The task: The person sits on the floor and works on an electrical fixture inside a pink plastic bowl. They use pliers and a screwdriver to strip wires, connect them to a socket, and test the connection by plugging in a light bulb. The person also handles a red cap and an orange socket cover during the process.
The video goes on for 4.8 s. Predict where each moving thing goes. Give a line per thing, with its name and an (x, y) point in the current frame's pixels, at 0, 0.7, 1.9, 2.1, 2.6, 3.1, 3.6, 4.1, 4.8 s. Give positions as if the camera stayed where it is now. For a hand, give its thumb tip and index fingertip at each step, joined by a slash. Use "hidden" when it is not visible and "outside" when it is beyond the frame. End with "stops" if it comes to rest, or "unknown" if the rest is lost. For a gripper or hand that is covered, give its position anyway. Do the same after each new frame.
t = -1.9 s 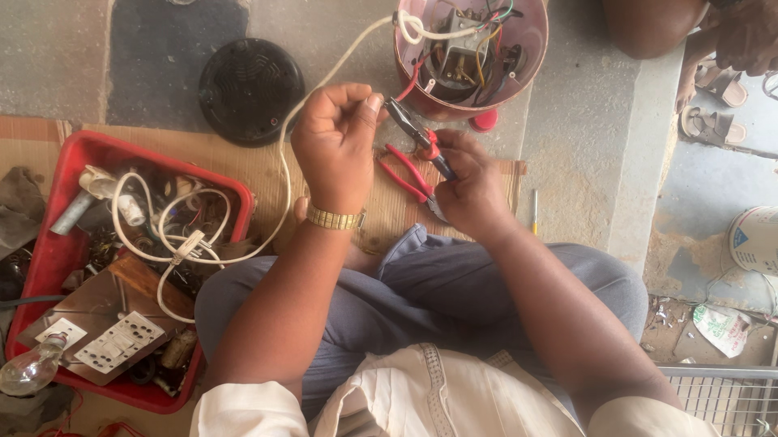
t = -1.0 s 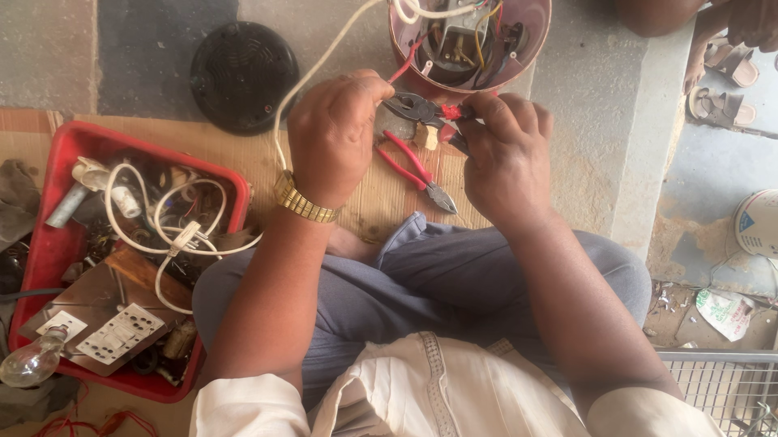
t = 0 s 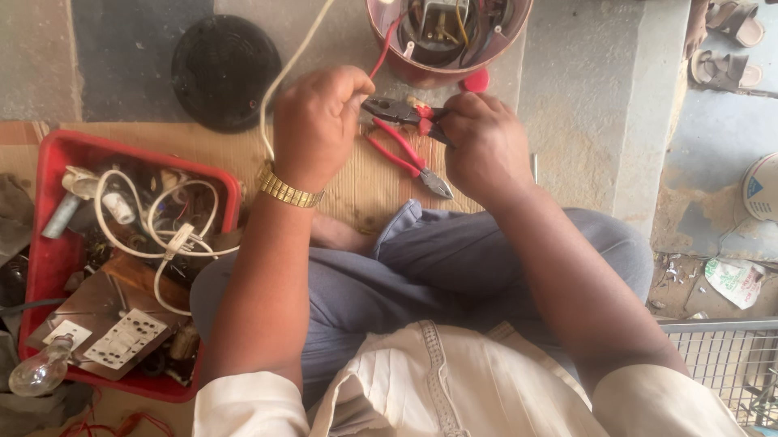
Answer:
red-handled combination pliers: (413, 114) (415, 111) (409, 155) stops
pink bowl-shaped motor housing with wires: (449, 17) (449, 17) (449, 17) (449, 17) (449, 17) (449, 17) (449, 17) (449, 17) outside
round orange knob: hidden hidden hidden hidden hidden outside (379, 223) outside (545, 3)
left hand: (361, 88)/(366, 83) (365, 88)/(366, 84) outside outside outside outside (339, 223)/(336, 92) (377, 79)/(364, 72) (383, 26)/(376, 22)
right hand: (449, 128)/(439, 125) (450, 123)/(440, 121) (430, 169)/(410, 143) (434, 154)/(430, 123) (430, 155)/(425, 122) (436, 145)/(439, 110) (397, 233)/(384, 194) outside outside

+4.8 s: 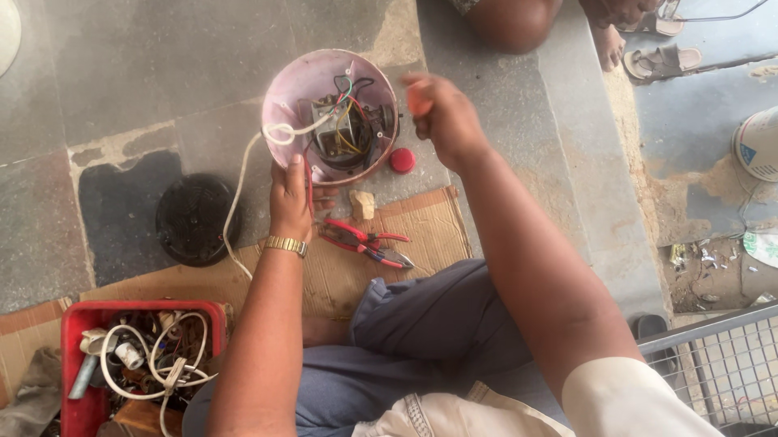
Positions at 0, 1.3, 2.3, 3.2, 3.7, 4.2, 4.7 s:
round orange knob: (418, 100) (423, 108) (406, 116) (405, 116) (405, 113) (410, 115) (407, 121)
left hand: (295, 157)/(296, 150) (299, 160)/(293, 147) (299, 162)/(289, 146) (301, 166)/(288, 145) (303, 169)/(282, 138) (300, 169)/(283, 141) (290, 179)/(284, 146)
right hand: (428, 93)/(411, 84) (435, 116)/(424, 95) (421, 115)/(417, 92) (411, 117)/(407, 102) (411, 115)/(405, 98) (426, 117)/(413, 94) (422, 127)/(409, 103)

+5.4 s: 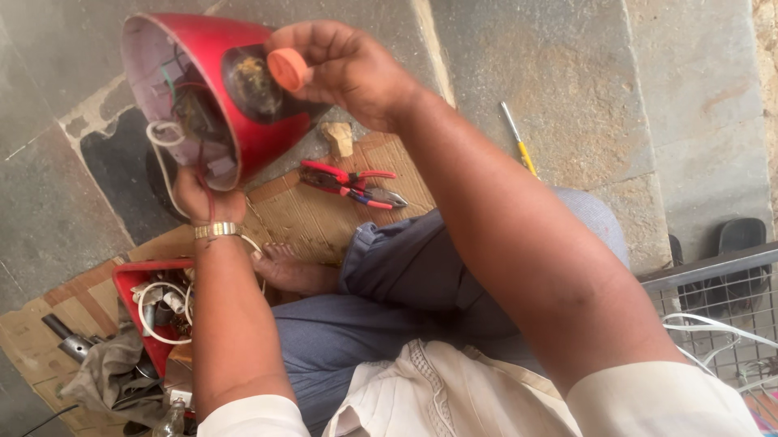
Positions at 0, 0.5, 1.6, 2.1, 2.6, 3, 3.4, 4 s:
pink bowl-shaped motor housing with wires: (213, 97) (243, 82) (254, 72) (256, 73) (263, 84) (251, 80) (224, 90) (233, 81)
round orange knob: (287, 69) (320, 32) hidden hidden hidden hidden (325, 34) (338, 58)
left hand: (184, 153)/(200, 130) (213, 141)/(210, 130) (219, 125)/(209, 94) (219, 122)/(210, 93) (222, 119)/(210, 89) (192, 120)/(185, 131) (333, 58)/(311, 42) (308, 71)/(305, 68)
right hand: (301, 85)/(273, 44) (336, 16)/(322, 6) (344, 24)/(340, 12) unknown

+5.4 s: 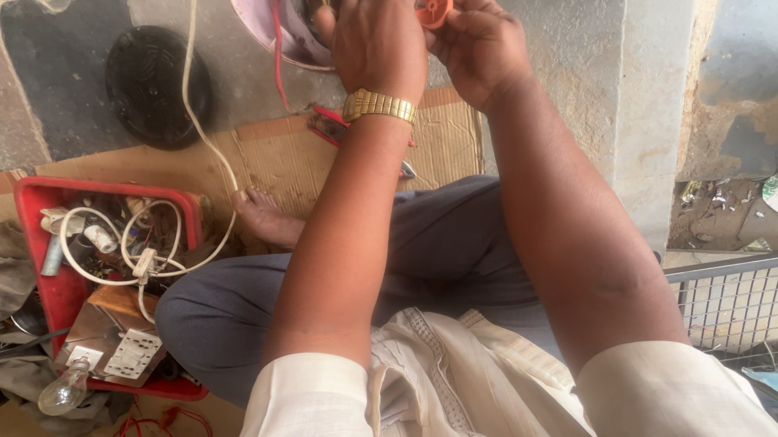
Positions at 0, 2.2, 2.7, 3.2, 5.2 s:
pink bowl-shaped motor housing with wires: (310, 18) hidden hidden (307, 35) (372, 79)
round orange knob: (434, 10) (428, 25) (422, 32) (417, 39) (374, 92)
right hand: (454, 10)/outside (435, 17)/(428, 13) (430, 21)/(433, 21) (424, 45)/(440, 10) (394, 104)/(392, 81)

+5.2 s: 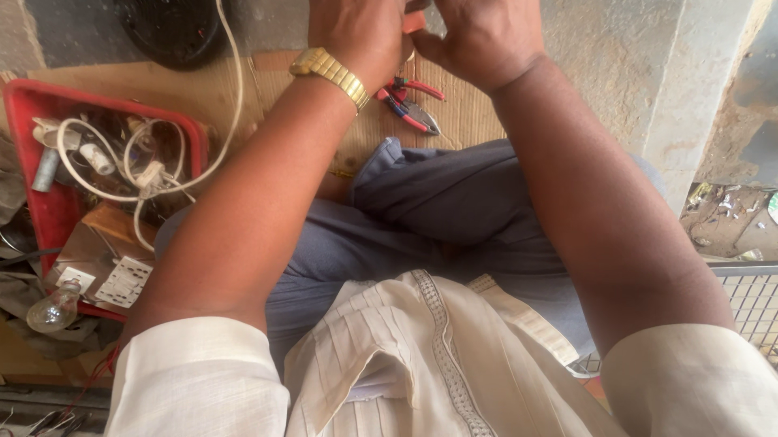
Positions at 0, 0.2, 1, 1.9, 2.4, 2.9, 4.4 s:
pink bowl-shaped motor housing with wires: (413, 5) outside outside outside stops
round orange knob: (413, 22) (412, 25) (419, 11) outside stops
left hand: (398, 24)/(407, 7) (406, 17)/(408, 2) outside (144, 20)/outside (201, 52)/outside (217, 32)/outside (255, 19)/outside

